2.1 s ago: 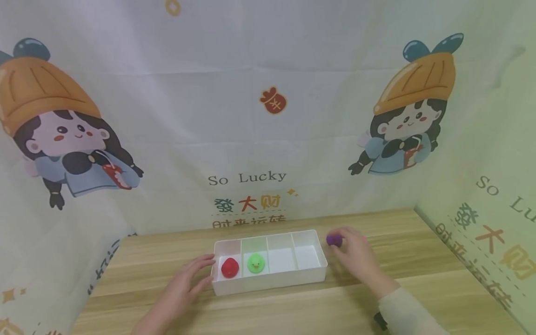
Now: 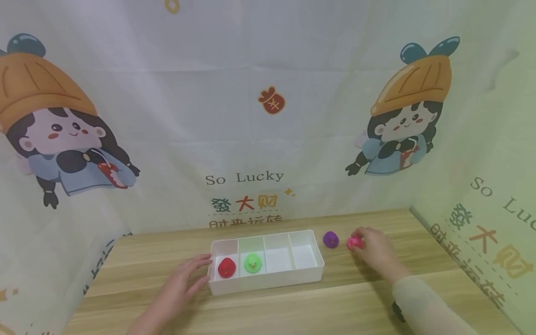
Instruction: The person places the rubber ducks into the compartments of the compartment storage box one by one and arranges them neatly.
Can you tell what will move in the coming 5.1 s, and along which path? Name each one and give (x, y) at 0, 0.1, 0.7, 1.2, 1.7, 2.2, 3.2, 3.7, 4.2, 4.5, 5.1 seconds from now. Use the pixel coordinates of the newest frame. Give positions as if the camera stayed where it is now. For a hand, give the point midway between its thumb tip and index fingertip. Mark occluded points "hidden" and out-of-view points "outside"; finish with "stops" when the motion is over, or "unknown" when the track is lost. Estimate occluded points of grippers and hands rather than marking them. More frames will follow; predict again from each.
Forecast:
pink rubber duck: (355, 243) (355, 243) (356, 243) (353, 243) (348, 243) (341, 241) (326, 239) (316, 242) (307, 246) (302, 247) (294, 247)
right hand: (339, 237) (339, 237) (342, 237) (339, 236) (333, 236) (328, 236) (313, 235) (305, 238) (296, 242) (291, 243) (283, 243)

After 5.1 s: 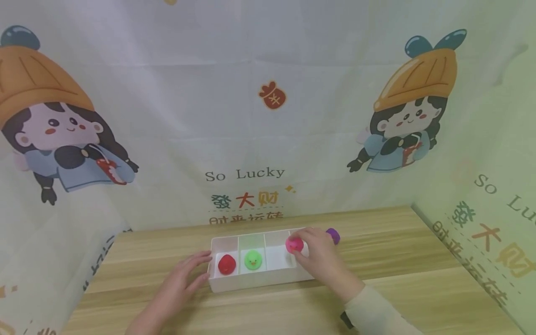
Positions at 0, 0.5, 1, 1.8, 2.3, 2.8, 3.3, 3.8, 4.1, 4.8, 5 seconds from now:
pink rubber duck: (294, 245) (288, 246) (280, 249) (278, 252) stops
right hand: (283, 241) (277, 243) (271, 244) (268, 247) (268, 250) (269, 251) (267, 243) (284, 231) (295, 227) (315, 225) (318, 226)

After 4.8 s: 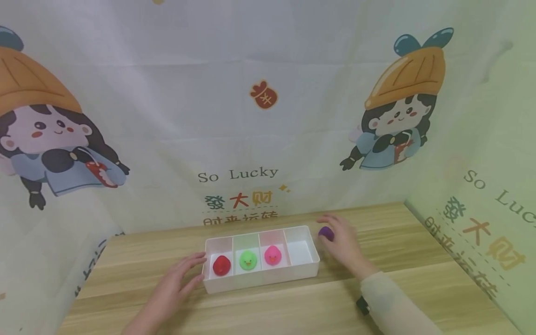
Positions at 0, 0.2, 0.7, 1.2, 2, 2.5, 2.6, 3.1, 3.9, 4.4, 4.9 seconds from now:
purple rubber duck: (326, 234) (326, 234) (325, 235) (325, 235) (328, 237) (329, 237) (328, 237) (324, 235) (319, 230) (311, 235) (301, 240)
right hand: (309, 224) (312, 225) (315, 228) (317, 229) (317, 231) (319, 230) (318, 231) (312, 228) (308, 224) (299, 229) (292, 234)

